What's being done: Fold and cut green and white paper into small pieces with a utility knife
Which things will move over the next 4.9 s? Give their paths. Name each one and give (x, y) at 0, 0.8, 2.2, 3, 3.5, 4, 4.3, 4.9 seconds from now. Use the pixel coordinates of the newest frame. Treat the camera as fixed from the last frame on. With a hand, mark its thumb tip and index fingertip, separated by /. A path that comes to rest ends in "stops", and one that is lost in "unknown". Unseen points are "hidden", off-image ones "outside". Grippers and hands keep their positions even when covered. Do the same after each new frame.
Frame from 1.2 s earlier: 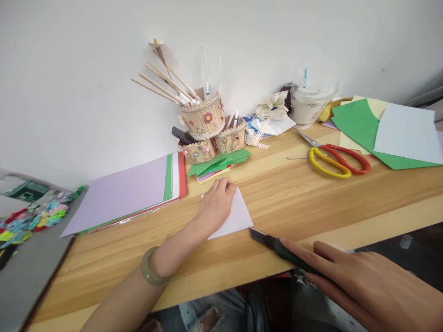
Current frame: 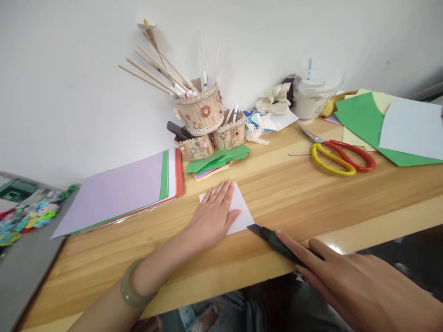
dark green utility knife: (287, 252) (268, 208) hidden (292, 255) (289, 252) (291, 252) (289, 251) (285, 239)
left hand: (237, 208)/(234, 186) (239, 208)/(232, 185) (240, 225)/(234, 187) (241, 226)/(233, 187) (239, 228)/(250, 202) (239, 231)/(245, 205) (240, 232)/(237, 195) (239, 232)/(237, 197)
right hand: (314, 262)/(279, 233) (272, 213)/(256, 196) unknown

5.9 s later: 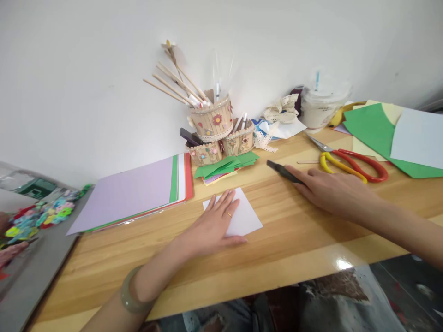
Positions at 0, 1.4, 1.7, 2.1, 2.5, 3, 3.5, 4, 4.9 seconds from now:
dark green utility knife: (293, 178) (317, 173) stops
stack of white paper squares: (232, 214) (227, 197) (227, 198) (226, 195) (226, 197) (228, 202) stops
white paper square: hidden hidden hidden hidden hidden (225, 190) (229, 188) (282, 235) (279, 227)
left hand: (248, 242)/(239, 201) (218, 194)/(218, 192) (217, 201)/(224, 193) (209, 195)/(220, 189) (208, 196)/(219, 194) (202, 191)/(212, 191) (207, 195)/(217, 198) (258, 245)/(267, 254) (257, 230)/(256, 231)
right hand: (294, 181)/(286, 167) (249, 193)/(239, 198) (239, 208)/(229, 192) (238, 206)/(229, 202) (238, 214)/(231, 205) (240, 197)/(239, 202) (255, 198)/(249, 199) (318, 247)/(300, 244) (304, 225)/(299, 210)

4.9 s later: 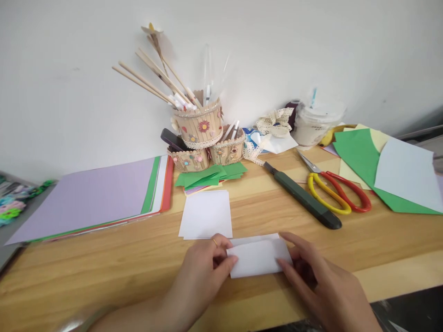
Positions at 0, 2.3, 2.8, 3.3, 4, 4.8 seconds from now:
white paper square: (258, 255) (255, 254) (254, 254) (256, 254) (261, 248) (248, 258)
left hand: (234, 256)/(232, 257) (232, 251)/(221, 255) (233, 250)/(220, 256) (232, 250)/(236, 257) (254, 269)/(267, 261) (211, 276)/(232, 281)

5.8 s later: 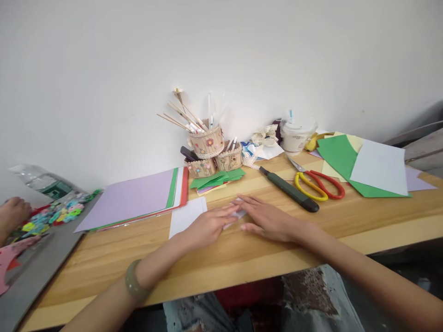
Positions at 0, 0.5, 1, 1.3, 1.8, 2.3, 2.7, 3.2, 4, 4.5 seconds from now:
dark green utility knife: (290, 190) (290, 190) (290, 190) (290, 190) (280, 187) (277, 237) (274, 236) (270, 233) (271, 226) (267, 218)
white paper square: (234, 214) (235, 206) (237, 206) (232, 206) (235, 203) (236, 206) (237, 207) stops
left hand: (223, 221)/(241, 218) (215, 223)/(231, 221) (214, 225)/(230, 224) (215, 228)/(232, 221) (233, 204)/(241, 197) (235, 206)/(237, 195) (236, 207)/(239, 196) (240, 214)/(242, 198) (240, 215)/(242, 198) (241, 214)/(237, 194)
right hand: (243, 231)/(236, 207) (255, 220)/(244, 206) (259, 212)/(250, 198) (269, 198)/(271, 181) (284, 194)/(272, 181) (314, 256)/(264, 232) (310, 252)/(264, 229) (302, 250)/(263, 227) (298, 240)/(261, 218) (285, 228)/(257, 212)

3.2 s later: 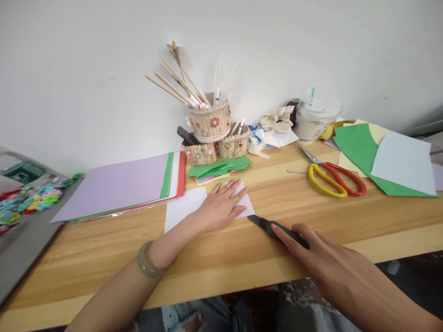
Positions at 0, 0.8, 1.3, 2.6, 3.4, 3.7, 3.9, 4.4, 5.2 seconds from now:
dark green utility knife: (282, 232) (282, 224) (277, 214) (285, 174) (288, 176) (287, 174) (289, 174) (289, 173) (300, 181)
white paper square: (241, 199) (242, 199) (243, 199) (243, 202) (224, 160) (217, 159) (218, 167) stops
left hand: (245, 208)/(247, 190) (246, 208)/(248, 190) (247, 208)/(242, 185) (247, 208)/(243, 187) (211, 162)/(215, 159) (199, 173)/(208, 161) (193, 201)/(201, 191) (173, 230)/(182, 225) (184, 223)/(181, 215)
right hand: (323, 256)/(276, 226) (316, 242)/(272, 216) (300, 227)/(267, 207) (289, 180)/(276, 169) (291, 181)/(277, 168) (292, 181)/(277, 168) (294, 181)/(278, 169) (293, 179)/(281, 168) (289, 180)/(280, 170)

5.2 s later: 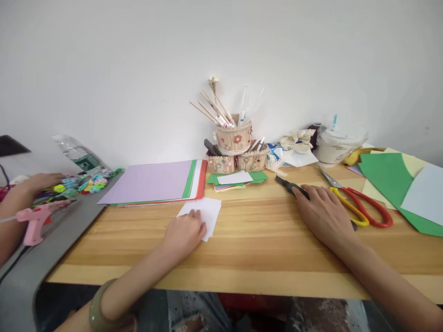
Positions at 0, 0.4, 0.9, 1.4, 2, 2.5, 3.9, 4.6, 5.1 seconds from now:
white paper square: hidden (193, 220) (225, 192) (259, 217) (263, 220) (266, 220) (266, 225) stops
left hand: (200, 223)/(197, 216) (189, 222)/(198, 207) (215, 211)/(233, 199) (254, 237)/(252, 236) (246, 215)/(242, 210) (245, 221)/(250, 221) (247, 225)/(254, 229) unknown
right hand: (304, 199)/(296, 189) (303, 200)/(295, 189) (290, 202)/(287, 180) (280, 223)/(275, 230) (279, 214)/(278, 209) (283, 212)/(283, 207) (286, 219)/(280, 219) (282, 219)/(284, 228) (281, 220)/(284, 228)

